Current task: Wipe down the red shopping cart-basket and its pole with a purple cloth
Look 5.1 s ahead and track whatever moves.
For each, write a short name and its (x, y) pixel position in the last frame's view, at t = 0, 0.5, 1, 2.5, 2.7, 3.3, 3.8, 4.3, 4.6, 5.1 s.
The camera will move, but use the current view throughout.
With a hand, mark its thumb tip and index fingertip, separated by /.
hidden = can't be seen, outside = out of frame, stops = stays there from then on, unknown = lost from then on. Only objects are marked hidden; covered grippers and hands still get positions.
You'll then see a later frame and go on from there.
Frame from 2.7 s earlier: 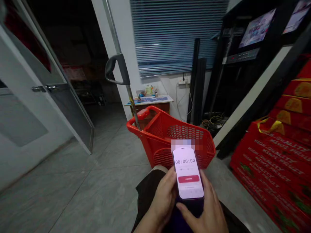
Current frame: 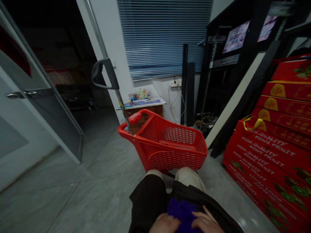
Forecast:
purple cloth: (183, 215) (189, 215) (187, 214) (168, 176) (174, 166) (173, 151) (174, 152) (165, 162) (172, 152) (169, 157)
right hand: outside/(189, 232) (225, 158)/(228, 156) unknown

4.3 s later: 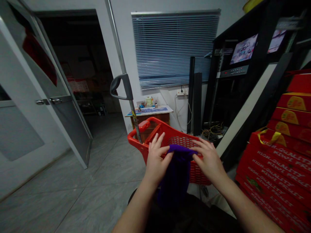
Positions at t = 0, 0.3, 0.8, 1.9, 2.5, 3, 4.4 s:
purple cloth: (177, 173) (184, 163) (180, 168) (179, 161) (179, 159) (177, 158) (180, 153)
left hand: (171, 150)/(175, 148) (168, 148)/(171, 142) unknown
right hand: (193, 152)/(188, 150) (198, 139)/(188, 135) (200, 133)/(196, 133) (195, 152)/(193, 152) (187, 149)/(187, 149) (188, 147)/(186, 145) (188, 149)/(188, 148)

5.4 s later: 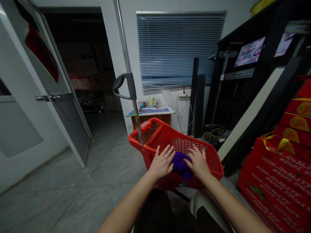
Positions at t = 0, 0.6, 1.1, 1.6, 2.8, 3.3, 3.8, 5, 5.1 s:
purple cloth: (181, 165) (173, 160) (177, 163) (179, 155) (170, 151) (166, 154) (166, 154) (148, 144) (149, 144)
red shopping cart with pole: (176, 150) (176, 150) (176, 150) (176, 150) (176, 150) (176, 152) (176, 152) (169, 149) (169, 149)
left hand: (175, 165)/(177, 153) (170, 167)/(170, 147) (170, 166)/(171, 147) (178, 164)/(178, 152) (167, 155)/(173, 148) (155, 153)/(158, 140) (158, 159)/(158, 146) (142, 147)/(143, 134) (143, 149)/(145, 136)
right hand: (186, 158)/(186, 156) (177, 168)/(168, 158) (180, 158)/(183, 151) (182, 154)/(183, 149) (179, 160)/(171, 147) (171, 163)/(164, 152) (164, 161)/(161, 150) (147, 151)/(143, 142) (149, 151)/(145, 142)

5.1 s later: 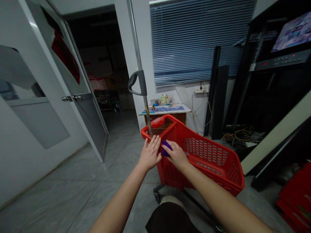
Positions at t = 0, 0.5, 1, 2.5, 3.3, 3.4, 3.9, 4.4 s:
purple cloth: (166, 148) (171, 151) (173, 155) (199, 156) (191, 156) (200, 158) (193, 158) (206, 166)
red shopping cart with pole: (190, 155) (187, 154) (185, 155) (185, 153) (185, 152) (185, 153) (179, 150) (172, 152)
left hand: (160, 153)/(161, 139) (160, 157)/(164, 142) (160, 163)/(163, 146) (169, 164)/(169, 148) (170, 166)/(169, 148) (170, 166)/(169, 148) (186, 172)/(184, 151) (180, 172)/(178, 154)
right hand: (166, 155)/(162, 145) (169, 158)/(166, 147) (176, 163)/(169, 155) (194, 162)/(190, 152) (190, 163)/(186, 154) (198, 164)/(193, 156) (191, 166)/(186, 156) (203, 172)/(198, 162)

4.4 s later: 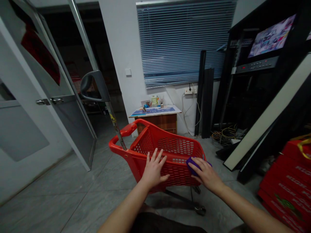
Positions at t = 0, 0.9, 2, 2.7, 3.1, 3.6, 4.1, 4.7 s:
purple cloth: (195, 166) (184, 164) (173, 171) (180, 173) (180, 169) (186, 164) (181, 177) (188, 170)
red shopping cart with pole: (161, 155) (160, 154) (159, 148) (158, 151) (158, 151) (160, 152) (161, 153) (158, 156)
left hand: (169, 175)/(167, 157) (168, 176)/(167, 159) (174, 168)/(171, 160) (173, 173)/(170, 167) (167, 168)/(166, 165) (165, 165)/(167, 164) (185, 201)/(174, 173) (174, 209)/(174, 178)
right hand: (192, 172)/(187, 163) (184, 172)/(176, 165) (177, 179)/(170, 176) (190, 182)/(183, 183) (183, 183)/(172, 175) (190, 173)/(180, 167) (185, 191)/(174, 186) (196, 181)/(185, 180)

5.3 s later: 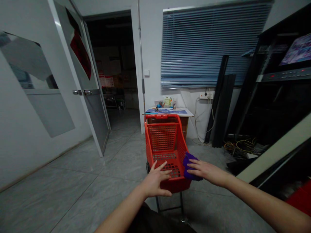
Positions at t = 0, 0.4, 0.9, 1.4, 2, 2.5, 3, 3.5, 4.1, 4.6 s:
purple cloth: (191, 167) (186, 166) (175, 163) (181, 142) (201, 144) (200, 155) (214, 154) (190, 163) (198, 157) (202, 155)
red shopping cart with pole: (167, 151) (165, 151) (162, 149) (164, 154) (181, 153) (199, 152) (202, 154) (199, 152) (194, 150) (194, 149)
left hand: (173, 197)/(175, 179) (173, 188)/(172, 177) (177, 185)/(175, 175) (167, 197)/(167, 186) (173, 176)/(173, 170) (189, 183)/(181, 158) (191, 188)/(184, 160) (189, 192)/(181, 160) (189, 192)/(183, 160) (187, 195)/(184, 163)
right hand: (197, 173)/(186, 172) (189, 182)/(180, 168) (177, 173)/(173, 169) (180, 147)/(179, 146) (197, 150)/(196, 147) (197, 162)/(193, 157) (211, 161)/(207, 155) (189, 173)/(183, 164) (195, 167)/(189, 157) (203, 164)/(195, 155)

